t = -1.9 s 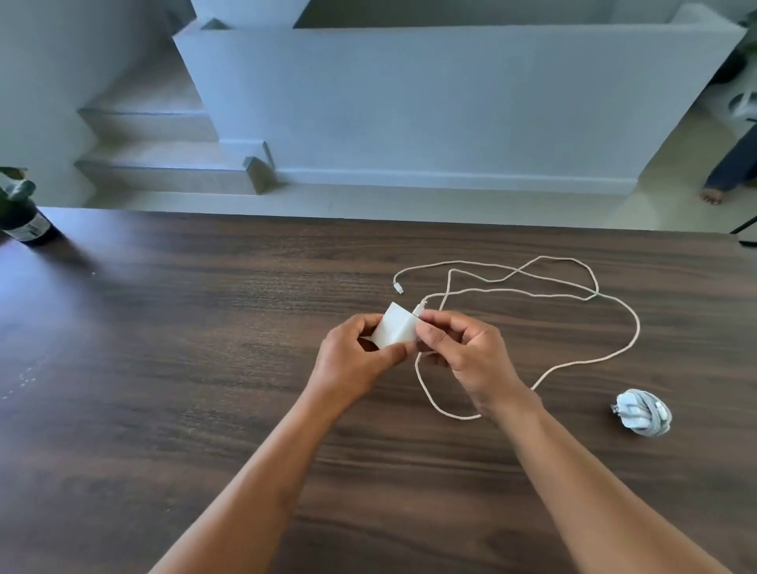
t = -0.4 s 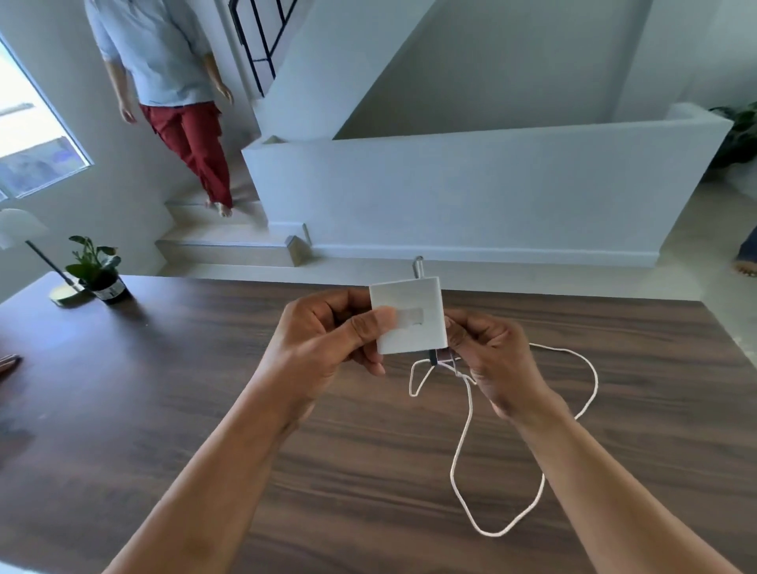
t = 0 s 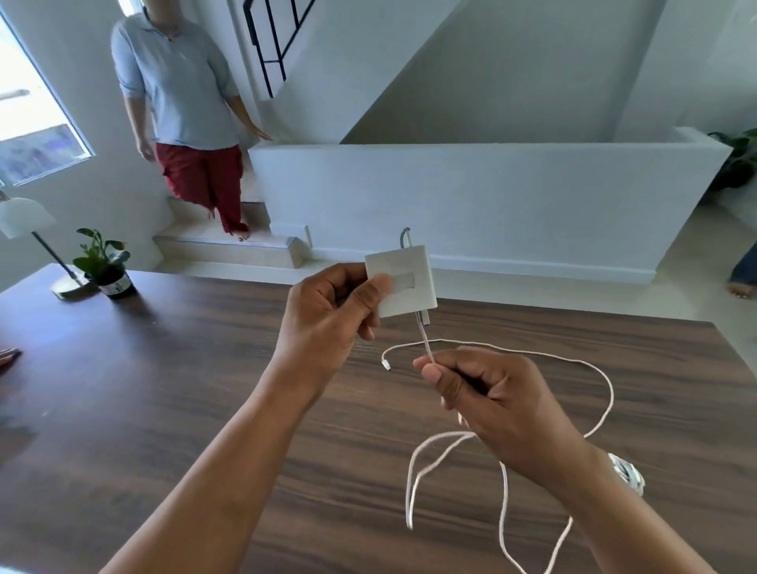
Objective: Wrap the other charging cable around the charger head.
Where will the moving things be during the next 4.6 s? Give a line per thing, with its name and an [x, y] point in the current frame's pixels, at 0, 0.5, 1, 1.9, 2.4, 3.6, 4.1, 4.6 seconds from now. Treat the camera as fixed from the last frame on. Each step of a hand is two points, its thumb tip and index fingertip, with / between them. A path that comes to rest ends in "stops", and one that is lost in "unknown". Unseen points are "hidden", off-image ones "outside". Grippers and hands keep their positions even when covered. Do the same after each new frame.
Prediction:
white square charger with cable: [401, 282] [384, 307] [394, 309] [411, 341] [407, 298] [430, 354] [441, 370] [404, 334]
left hand: [386, 280]/[386, 283] [372, 301]/[375, 296] [360, 307]/[374, 305] [395, 329]/[400, 323] [382, 300]/[393, 309] [414, 347]/[419, 344] [422, 357]/[427, 365] [392, 315]/[394, 344]
right hand: [433, 371]/[432, 384] [411, 323]/[428, 344] [405, 254]/[417, 276] [419, 240]/[431, 262] [422, 335]/[423, 370] [441, 210]/[459, 237] [454, 191]/[458, 232] [406, 153]/[420, 202]

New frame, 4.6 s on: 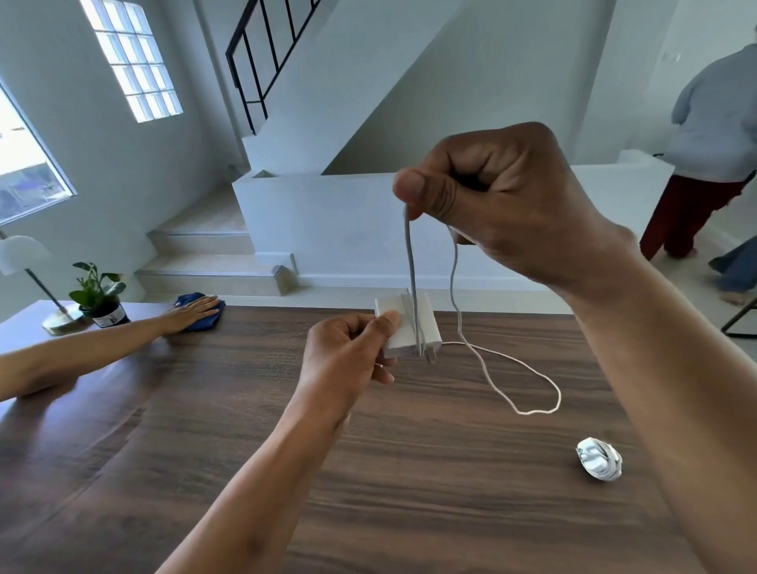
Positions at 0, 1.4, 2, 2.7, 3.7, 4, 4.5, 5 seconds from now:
white square charger with cable: [408, 323] [426, 306] [394, 290] [433, 352] [407, 324] [427, 358] [408, 327] [407, 326]
left hand: [393, 315]/[396, 340] [408, 302]/[412, 312] [376, 284]/[377, 301] [412, 338]/[421, 341] [400, 324]/[396, 325] [408, 350]/[414, 341] [389, 321]/[395, 329] [394, 319]/[392, 326]
right hand: [406, 179]/[418, 214] [415, 289]/[427, 308] [400, 383]/[424, 408] [420, 276]/[447, 300] [420, 330]/[433, 358] [428, 258]/[442, 287] [410, 359]/[405, 387] [406, 387]/[433, 417]

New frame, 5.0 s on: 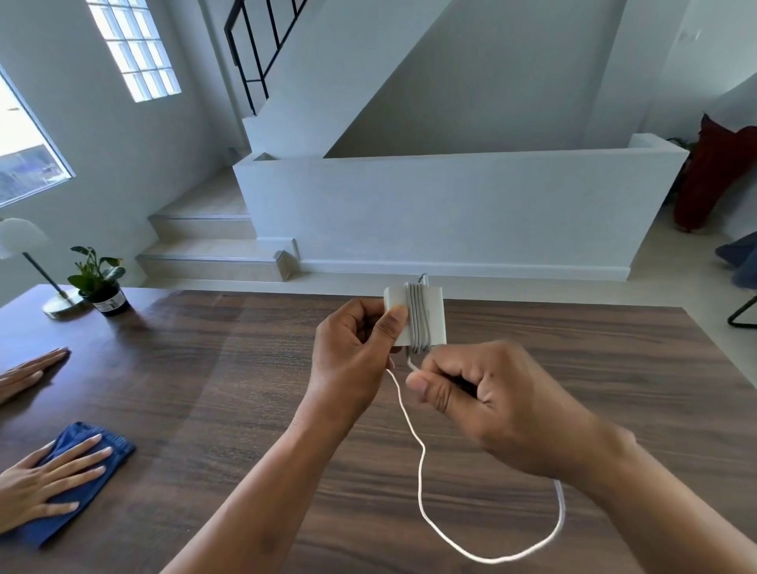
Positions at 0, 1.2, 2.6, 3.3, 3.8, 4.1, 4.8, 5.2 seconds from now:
white square charger with cable: [415, 316] [427, 331] [403, 301] [458, 347] [407, 296] [410, 304] [449, 327] [444, 343]
left hand: [401, 308]/[399, 315] [406, 322]/[412, 332] [383, 294]/[393, 310] [434, 334]/[441, 337] [388, 292]/[399, 308] [392, 301]/[396, 306] [422, 318]/[437, 330] [419, 331]/[433, 344]
right hand: [415, 381]/[443, 412] [418, 357]/[412, 378] [426, 390]/[436, 421] [454, 257]/[484, 290] [420, 354]/[431, 389] [420, 380]/[461, 412] [431, 273]/[457, 304] [430, 334]/[422, 354]

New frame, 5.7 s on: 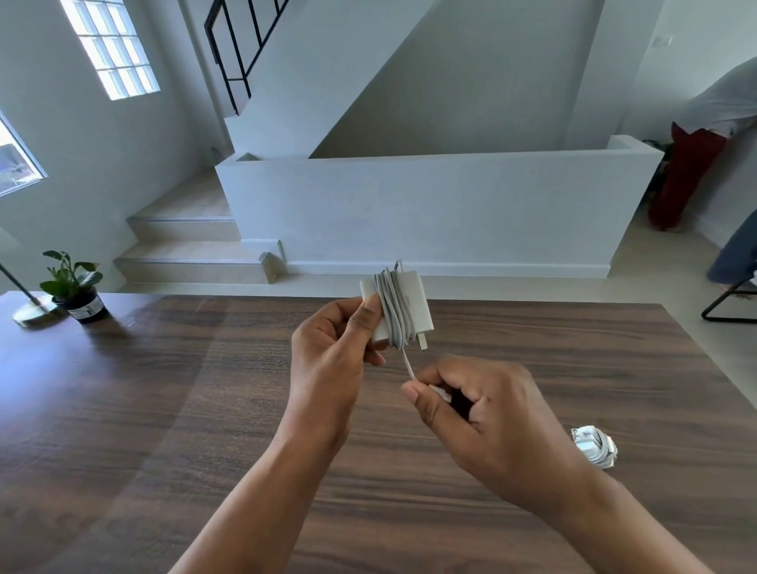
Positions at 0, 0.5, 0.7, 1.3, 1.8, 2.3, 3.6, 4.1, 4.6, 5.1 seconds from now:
white square charger with cable: [397, 307] [409, 317] [407, 316] [411, 316] [417, 311] [418, 310] [430, 313] [462, 359] [515, 426] [518, 442]
left hand: [378, 301]/[389, 316] [393, 311]/[400, 317] [388, 318]/[398, 319] [392, 319]/[399, 309] [396, 312]/[406, 309] [398, 309]/[412, 308] [412, 311]/[422, 310] [440, 355]/[451, 346] [499, 430]/[498, 416] [505, 440]/[501, 433]
right hand: [412, 384]/[432, 413] [430, 322]/[433, 309] [429, 328]/[441, 296] [440, 318]/[438, 306] [448, 315]/[449, 310] [446, 328]/[436, 304] [445, 338]/[445, 327] [478, 366]/[490, 350] [530, 432]/[537, 422] [530, 439]/[534, 436]

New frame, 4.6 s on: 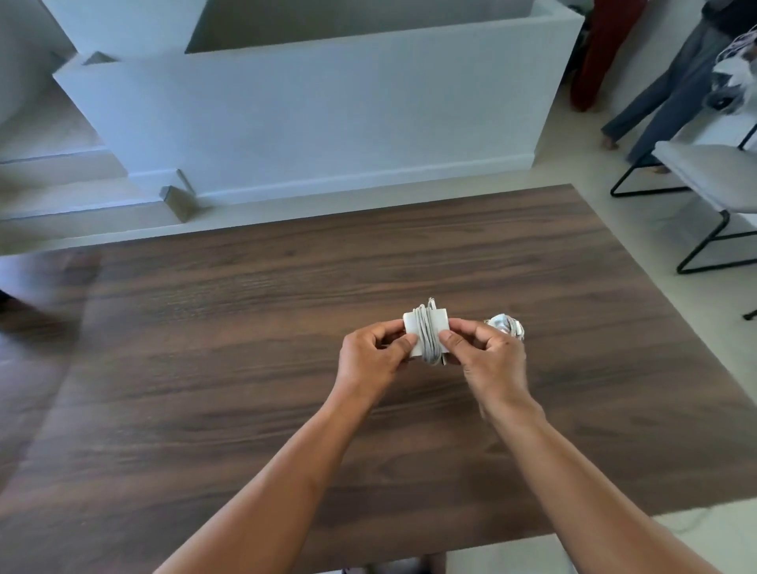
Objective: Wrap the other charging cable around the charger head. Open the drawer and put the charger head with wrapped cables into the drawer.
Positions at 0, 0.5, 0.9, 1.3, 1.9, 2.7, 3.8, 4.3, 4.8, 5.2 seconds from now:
white square charger with cable: [427, 331] [434, 344] [441, 344] stops
white drawer with dark front: hidden hidden hidden hidden hidden outside [254, 512] [252, 514] [240, 559] outside
left hand: [412, 339]/[411, 325] [423, 345]/[420, 339] [434, 345]/[425, 340] [424, 346]/[415, 339] [253, 487]/[219, 450] outside [239, 521]/[240, 519] [240, 542]/[241, 532] outside outside
right hand: [440, 334]/[446, 323] [443, 340]/[450, 336] [462, 349]/[458, 348] [470, 353]/[468, 331] [284, 468]/[293, 400] outside [277, 554]/[277, 514] [282, 553]/[280, 516] outside/[308, 568] outside

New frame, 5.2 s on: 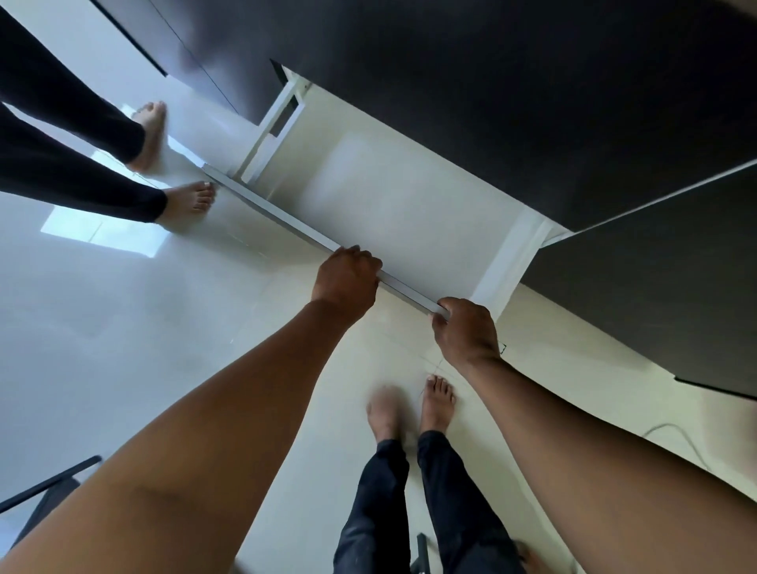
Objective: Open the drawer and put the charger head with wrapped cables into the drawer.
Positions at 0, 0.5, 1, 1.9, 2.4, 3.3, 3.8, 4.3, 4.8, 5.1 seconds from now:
white drawer with dark front: [378, 213] [371, 229] [387, 248] stops
left hand: [371, 277]/[371, 273] [346, 316]/[347, 311] [382, 325]/[376, 298] unknown
right hand: [436, 314]/[438, 318] [422, 357]/[419, 365] [441, 364]/[454, 340] unknown

